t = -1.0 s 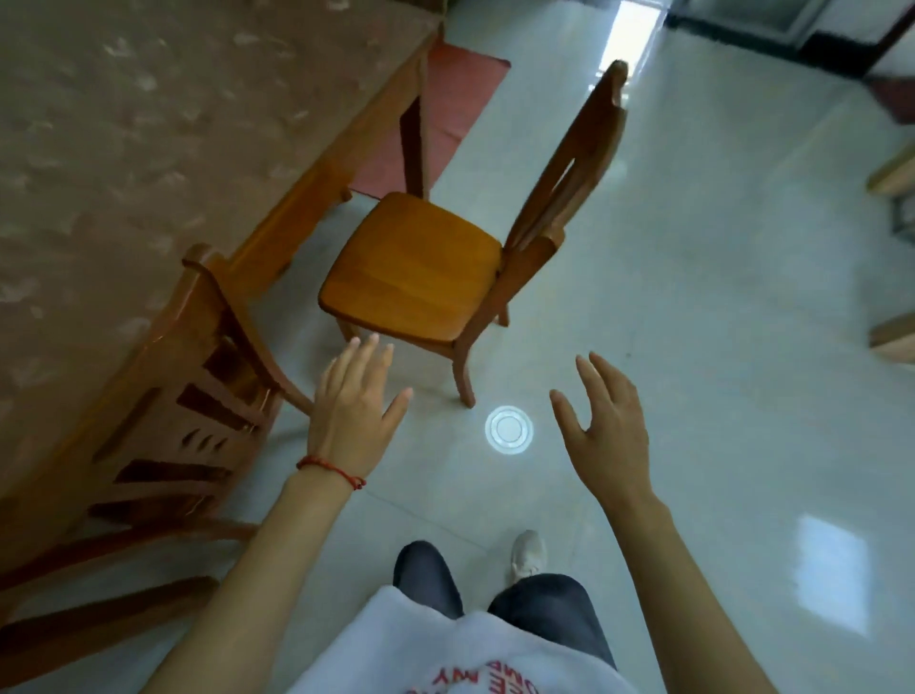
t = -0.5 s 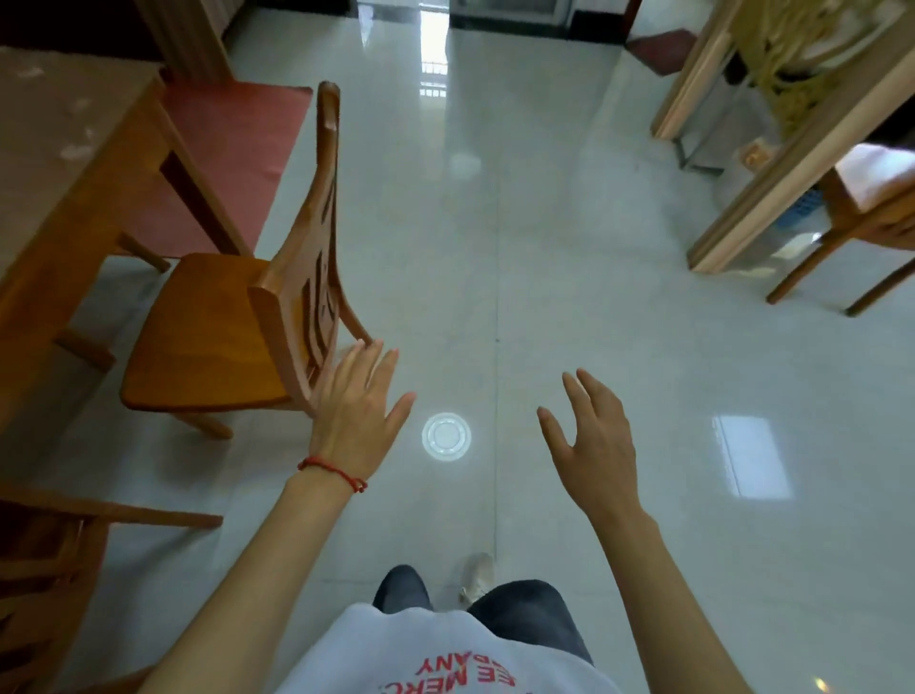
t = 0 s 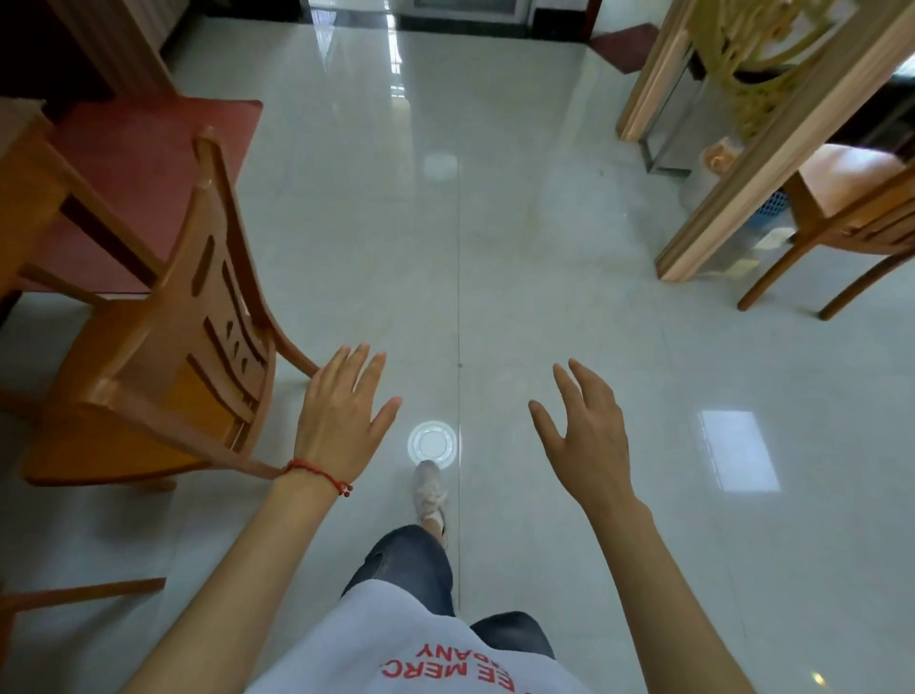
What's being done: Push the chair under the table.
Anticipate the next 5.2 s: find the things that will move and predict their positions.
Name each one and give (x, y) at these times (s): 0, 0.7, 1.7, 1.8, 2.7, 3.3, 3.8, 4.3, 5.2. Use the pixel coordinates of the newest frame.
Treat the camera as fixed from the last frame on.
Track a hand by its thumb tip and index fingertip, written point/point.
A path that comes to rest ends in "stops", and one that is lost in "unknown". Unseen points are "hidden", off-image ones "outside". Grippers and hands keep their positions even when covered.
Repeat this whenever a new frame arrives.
wooden dining chair: (179, 365) (179, 365) (179, 365) (179, 365) (187, 355) (183, 357) (140, 358) (97, 355) (49, 350)
left hand: (395, 396)/(374, 369) (399, 221)/(377, 215) (319, 260)/(288, 299) (309, 267)/(277, 307) (148, 284)/(161, 305) (126, 291)/(161, 306) (53, 290)/(91, 311) outside outside
right hand: (533, 402)/(556, 373) (500, 210)/(512, 189) (331, 167)/(307, 165) (322, 180)/(293, 172) (183, 183)/(201, 198) (168, 186)/(189, 197) (111, 190)/(136, 206) (28, 184)/(81, 208) outside

